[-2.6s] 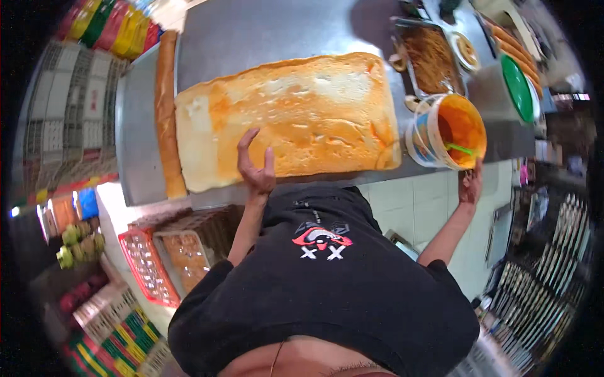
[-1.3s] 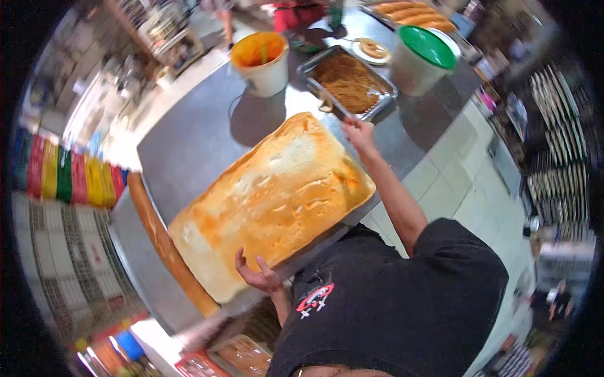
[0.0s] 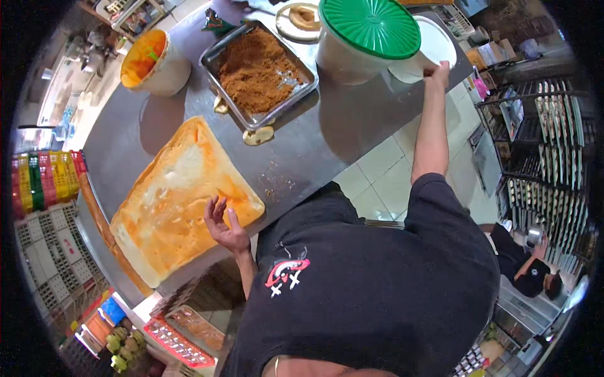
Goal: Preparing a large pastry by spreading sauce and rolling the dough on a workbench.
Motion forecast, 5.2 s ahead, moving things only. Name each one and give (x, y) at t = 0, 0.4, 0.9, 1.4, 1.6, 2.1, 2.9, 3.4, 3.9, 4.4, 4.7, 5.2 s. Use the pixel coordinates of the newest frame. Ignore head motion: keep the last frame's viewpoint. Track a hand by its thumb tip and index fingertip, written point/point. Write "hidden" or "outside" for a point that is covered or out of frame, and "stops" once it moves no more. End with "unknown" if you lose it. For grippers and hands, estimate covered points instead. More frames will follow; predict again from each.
white bucket of pale cream: (422, 52) (415, 94) (325, 126) (302, 137) stops
round white bucket lid: (433, 43) (428, 95) (315, 142) (292, 145) (375, 107) (372, 133) stops
orange plastic spatula: hidden hidden hidden hidden (293, 121) (293, 121) (308, 122) (306, 153) (319, 142) (172, 246) (154, 248) (145, 258)
left hand: (230, 211)/(212, 199) (233, 213)/(218, 197) (224, 225)/(208, 210) (229, 222)/(213, 208) (235, 221)/(219, 206) (247, 212)/(227, 198) (223, 240)/(205, 229) (212, 254)/(196, 244) (204, 264)/(188, 255) (164, 290)/(152, 287) (167, 296)/(156, 289) unknown
right hand: (440, 60)/(433, 59) (433, 112)/(428, 110) (344, 166)/(349, 162) (315, 168)/(310, 158) (414, 123)/(413, 116) (363, 102)/(362, 89) (329, 109)/(332, 110) (318, 152)/(320, 150) (335, 155)/(336, 151) (184, 253)/(185, 252) (164, 255)/(162, 250) (156, 263)/(153, 259)

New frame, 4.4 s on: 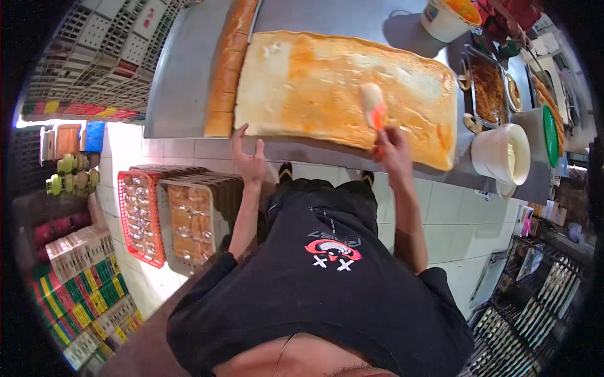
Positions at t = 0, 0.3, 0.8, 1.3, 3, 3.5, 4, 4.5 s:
orange plastic spatula: (376, 113) (307, 94) (275, 90) (279, 117) (303, 43) (285, 42) (283, 45) (283, 83)
left hand: (259, 139)/(247, 123) (244, 150)/(238, 131) unknown
right hand: (380, 130)/(377, 131) (306, 110)/(308, 105) (281, 108)/(280, 100) (292, 128)/(284, 122) (302, 61)/(302, 54) (283, 53)/(286, 51) (298, 54)/(289, 46) (299, 93)/(288, 84)

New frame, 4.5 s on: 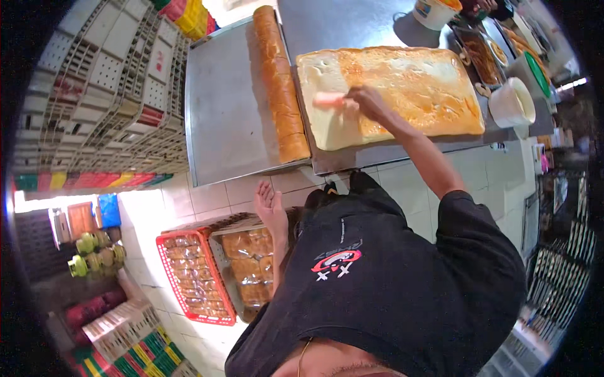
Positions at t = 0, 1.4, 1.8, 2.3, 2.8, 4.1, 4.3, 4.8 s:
orange plastic spatula: (331, 100) (522, 109) (522, 109) (522, 109) (523, 106) (532, 93) stops
left hand: (276, 194)/(262, 181) (445, 123)/(441, 105) (447, 119)/(444, 100) (440, 119)/(436, 101) unknown
right hand: (357, 103)/(345, 98) (531, 123)/(532, 113) (518, 139)/(529, 124) (521, 151)/(522, 134) (531, 114)/(529, 106) (526, 133)/(526, 120) stops

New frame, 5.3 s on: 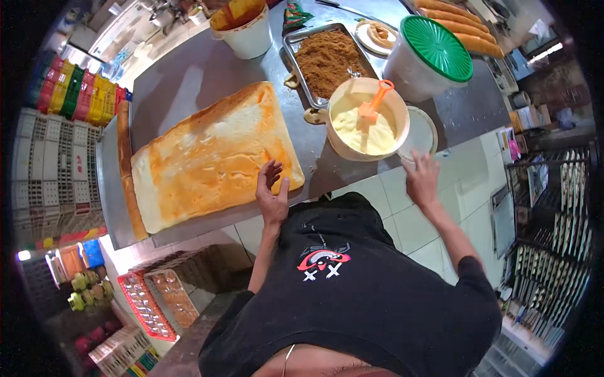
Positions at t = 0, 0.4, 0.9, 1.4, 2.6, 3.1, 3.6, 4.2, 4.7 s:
left hand: (287, 179)/(275, 159) (259, 190)/(243, 173) (224, 203)/(210, 190) (214, 236)/(199, 230) (168, 266)/(159, 262) (167, 265)/(158, 260) (172, 236)/(164, 227) (188, 224)/(177, 213) (195, 223)/(182, 214)
right hand: (408, 176)/(401, 161) (306, 145)/(304, 128) (323, 106)/(329, 91) (325, 63)/(340, 66) (143, 188)/(145, 186) (157, 188)/(159, 190) (216, 159)/(217, 162) (332, 81)/(350, 78) (326, 62)/(339, 63)

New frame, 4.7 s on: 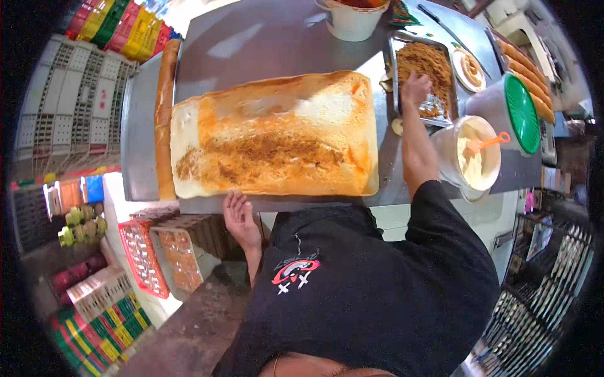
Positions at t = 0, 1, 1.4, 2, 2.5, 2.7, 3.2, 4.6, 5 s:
left hand: (248, 206)/(233, 192) (222, 239)/(209, 231) (220, 226)/(208, 216) unknown
right hand: (412, 72)/(422, 77) (241, 154)/(240, 153) (320, 134)/(318, 135) (367, 148)/(363, 144) (316, 133)/(313, 128) (254, 151)/(250, 147) (254, 146)/(245, 135) (325, 116)/(332, 118) (193, 141)/(195, 141)

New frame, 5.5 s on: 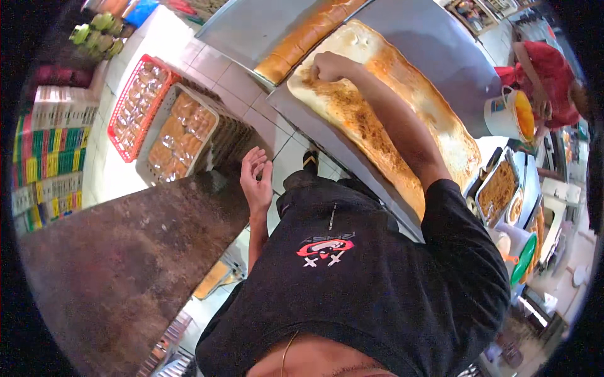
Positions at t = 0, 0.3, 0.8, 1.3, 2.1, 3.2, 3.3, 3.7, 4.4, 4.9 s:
pale strip of bread: (471, 205) (471, 205) (471, 205) (471, 205) (471, 205) (471, 205) (471, 205) (471, 205) (471, 205) (458, 199)
left hand: (269, 164)/(259, 148) (283, 157)/(276, 139) (327, 151)/(326, 132) (357, 160)/(361, 141) (357, 172)/(358, 152) (330, 178)/(325, 159) (322, 173)/(317, 154) (307, 133)/(307, 117) (411, 162)/(422, 148) (419, 171)/(432, 156)
right hand: (322, 78)/(321, 78) (354, 100)/(355, 101) (430, 166)/(430, 163) (451, 194)/(448, 191) (479, 192)/(481, 192) (387, 127)/(387, 112) (375, 117)/(378, 102) (394, 141)/(401, 127) (466, 207)/(466, 210) (468, 207)/(470, 200)

